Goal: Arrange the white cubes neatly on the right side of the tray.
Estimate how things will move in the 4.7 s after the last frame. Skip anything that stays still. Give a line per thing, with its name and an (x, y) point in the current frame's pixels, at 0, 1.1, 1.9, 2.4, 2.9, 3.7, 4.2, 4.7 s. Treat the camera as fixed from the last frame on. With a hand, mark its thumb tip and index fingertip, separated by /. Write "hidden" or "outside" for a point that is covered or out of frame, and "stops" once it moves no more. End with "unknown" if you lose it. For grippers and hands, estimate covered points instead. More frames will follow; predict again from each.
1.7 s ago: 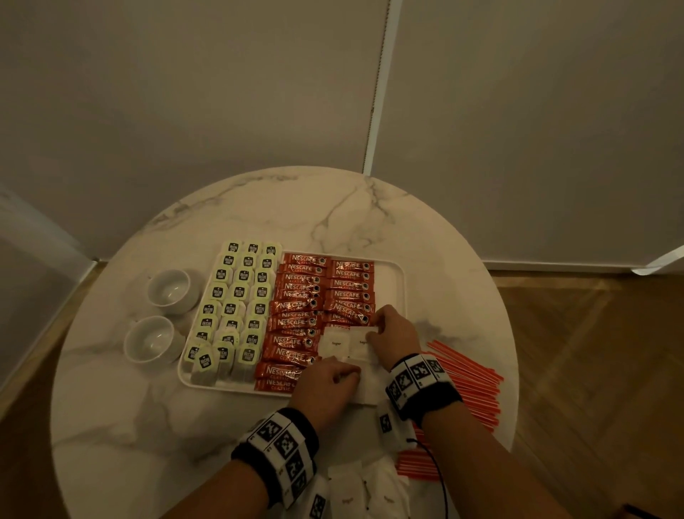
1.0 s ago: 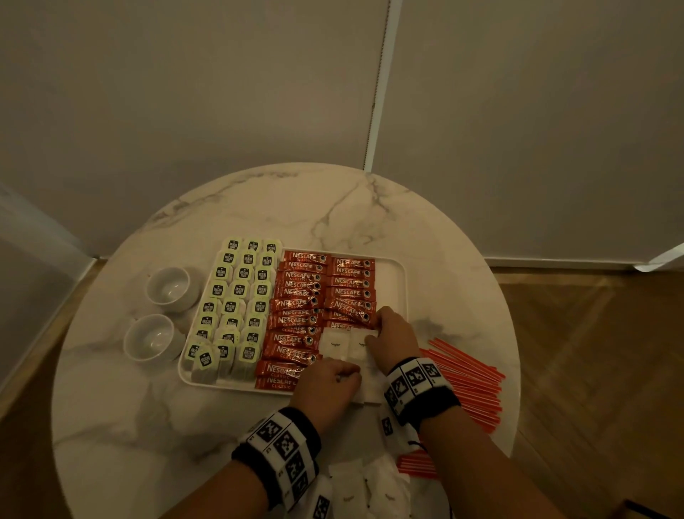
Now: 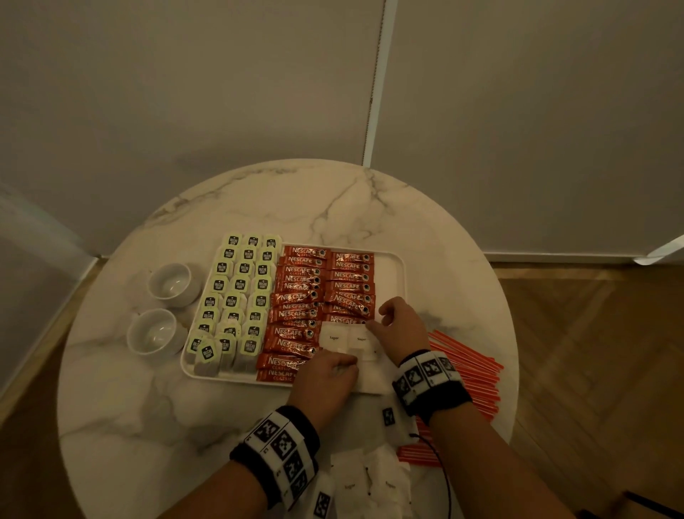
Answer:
white sugar packet: hidden (339, 366) (340, 353) (335, 351) (335, 348) (333, 344) stops
left hand: (351, 363)/(355, 354) (327, 372)/(334, 362) (324, 372)/(332, 357) (313, 374)/(316, 345) (306, 378)/(306, 338) (325, 388)/(338, 364) (347, 512)/(370, 438) (337, 461)/(338, 455)
right hand: (369, 321)/(379, 313) (344, 358)/(346, 335) (349, 362)/(348, 357) (348, 361)/(346, 357) (353, 357)/(352, 351) (368, 356)/(363, 329) (381, 501)/(386, 444) (371, 459)/(365, 433)

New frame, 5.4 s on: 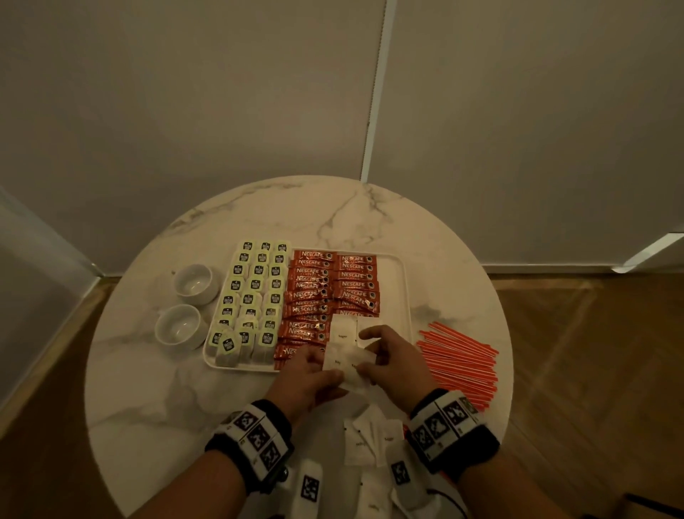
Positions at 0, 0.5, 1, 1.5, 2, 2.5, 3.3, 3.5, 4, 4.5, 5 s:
white sugar packet: (341, 362) (324, 353) (341, 357) (353, 354) (348, 345) (350, 336) stops
white sugar packet: (360, 366) (376, 346) (368, 341) stops
left hand: (341, 377)/(332, 365) (321, 351)/(321, 345) (332, 355)/(336, 348) (345, 354)/(347, 341) (339, 345)/(342, 334) (351, 353)/(357, 333) (341, 354)/(350, 327) (350, 356)/(347, 325) (350, 348)/(346, 320) (351, 350)/(348, 322) (352, 354)/(351, 325)
right hand: (356, 367)/(359, 337) (381, 353)/(388, 339) (380, 343)/(386, 330) (376, 335)/(384, 326) (378, 341)/(383, 326) (373, 357)/(367, 331) (374, 353)/(364, 332) (373, 354)/(364, 331) (370, 353)/(366, 329) (368, 351)/(367, 322) (364, 348)/(366, 304)

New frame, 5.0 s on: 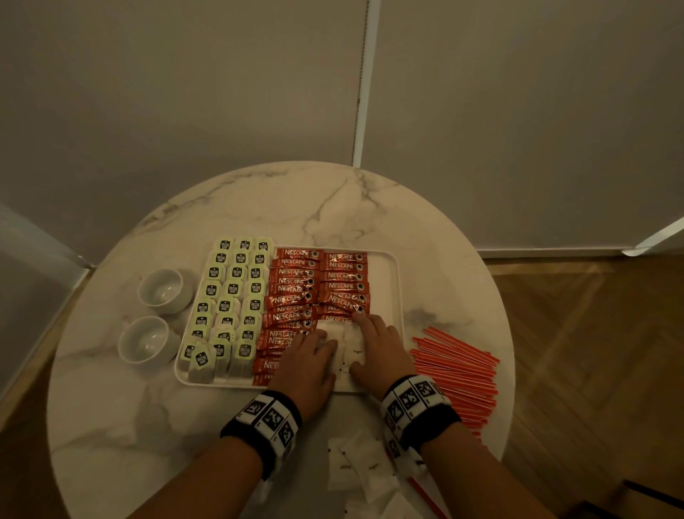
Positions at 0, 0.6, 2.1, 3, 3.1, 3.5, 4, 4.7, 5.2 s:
white sugar packet: hidden hidden (369, 385) (357, 355) (357, 355) (357, 358) (358, 363) hidden hidden
white sugar packet: hidden hidden (349, 368) (308, 367) (308, 366) (333, 362) (386, 353) (360, 358) (358, 363)
white sugar packet: hidden hidden (343, 388) (293, 398) (291, 398) (316, 397) (317, 397) (331, 367) (331, 367)
left hand: (338, 368)/(337, 334) (356, 424)/(358, 383) (341, 370)/(341, 340) (293, 357)/(299, 361) (296, 356)/(300, 362) (308, 345)/(314, 354) (319, 375)/(328, 378) (316, 369)/(315, 367) (321, 366)/(313, 350)
right hand: (351, 360)/(354, 310) (368, 394)/(367, 367) (371, 392)/(368, 366) (364, 357)/(358, 341) (364, 352)/(357, 339) (348, 344)/(356, 347) (390, 347)/(389, 344) (365, 363)/(352, 341) (361, 364)/(355, 338)

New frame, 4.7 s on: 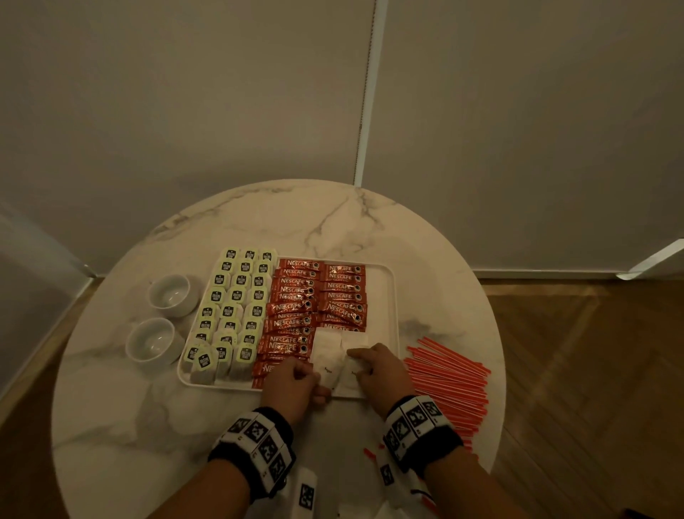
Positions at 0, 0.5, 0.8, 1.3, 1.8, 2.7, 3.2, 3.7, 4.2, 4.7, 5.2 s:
white sugar packet: hidden hidden hidden hidden outside (340, 464) (322, 374) (326, 388) (331, 372) (335, 370) (330, 372)
white sugar packet: hidden hidden hidden hidden outside hidden hidden hidden (384, 383) (371, 373) (355, 376)
left hand: (313, 372)/(313, 370) (318, 370)/(311, 355) (333, 374)/(339, 359) (337, 369)/(335, 351) (356, 438)/(357, 408) (341, 458)/(339, 447) (321, 381)/(317, 360) (316, 372)/(321, 377) (314, 376)/(310, 372) (341, 395)/(355, 365) (332, 383)/(340, 362)
right hand: (361, 369)/(348, 348) (357, 370)/(352, 345) (353, 383)/(349, 355) (359, 376)/(351, 345) (372, 380)/(374, 354) outside/(383, 500) (389, 509)/(374, 457) (382, 466)/(378, 461) (399, 376)/(394, 366) (383, 368)/(378, 357) (366, 367)/(360, 356)

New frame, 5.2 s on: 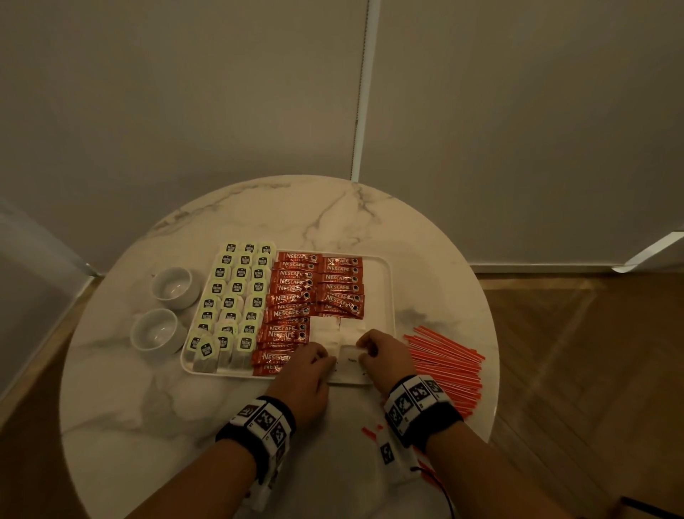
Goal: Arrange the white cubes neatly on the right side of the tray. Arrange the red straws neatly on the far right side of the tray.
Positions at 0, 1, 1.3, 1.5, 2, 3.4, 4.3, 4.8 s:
bunch of red straws: (445, 352) (445, 352) (430, 352) (430, 361) (427, 367) (436, 285) (368, 277) (376, 272)
left hand: (331, 369)/(338, 349) (333, 380)/(337, 368) (361, 415)/(361, 406) (388, 433)/(386, 425) (404, 399)/(403, 394) (439, 301)/(424, 275) (381, 269)/(385, 276) (392, 271)/(384, 284)
right hand: (363, 354)/(358, 344) (354, 358)/(370, 338) (428, 368)/(435, 322) (432, 383)/(437, 332) (436, 370)/(434, 355) (421, 298)/(419, 280) (368, 310)/(372, 286) (370, 287)/(371, 284)

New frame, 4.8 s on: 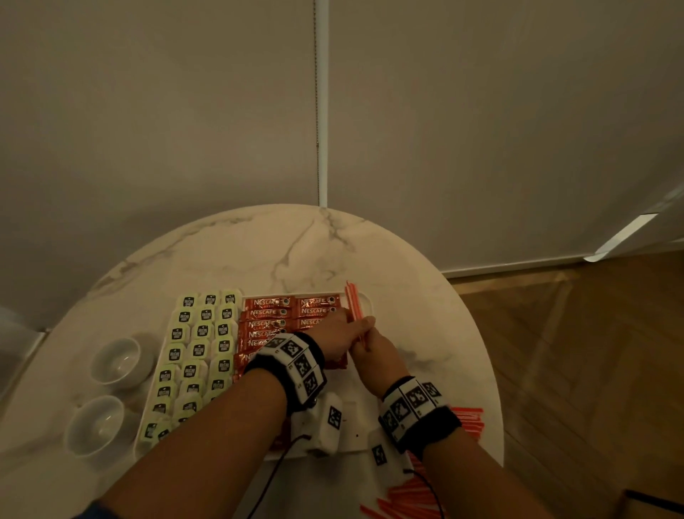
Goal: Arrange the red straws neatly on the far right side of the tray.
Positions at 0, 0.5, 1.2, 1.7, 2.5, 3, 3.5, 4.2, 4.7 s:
bunch of red straws: (356, 315) (357, 319) (357, 325) (359, 330) (359, 330) (359, 330) (359, 330) hidden hidden
bunch of red straws: (457, 424) (457, 424) (457, 424) (428, 434) (433, 415) (454, 348) (431, 345) (359, 318) (357, 317)
left hand: (373, 315)/(366, 328) (350, 330)/(359, 334) (343, 349)/(352, 331) (376, 397)/(386, 382) (395, 406)/(397, 381) (461, 371)/(435, 322) (450, 358)/(433, 324) (342, 320)/(345, 324) (346, 324)/(351, 317)
right hand: (350, 335)/(352, 328) (355, 339)/(365, 327) (356, 340)/(353, 325) (417, 494)/(425, 401) (430, 423)/(426, 409) (433, 364)/(424, 341) (411, 362)/(404, 333) (361, 329)/(369, 323) (354, 332)/(369, 321)

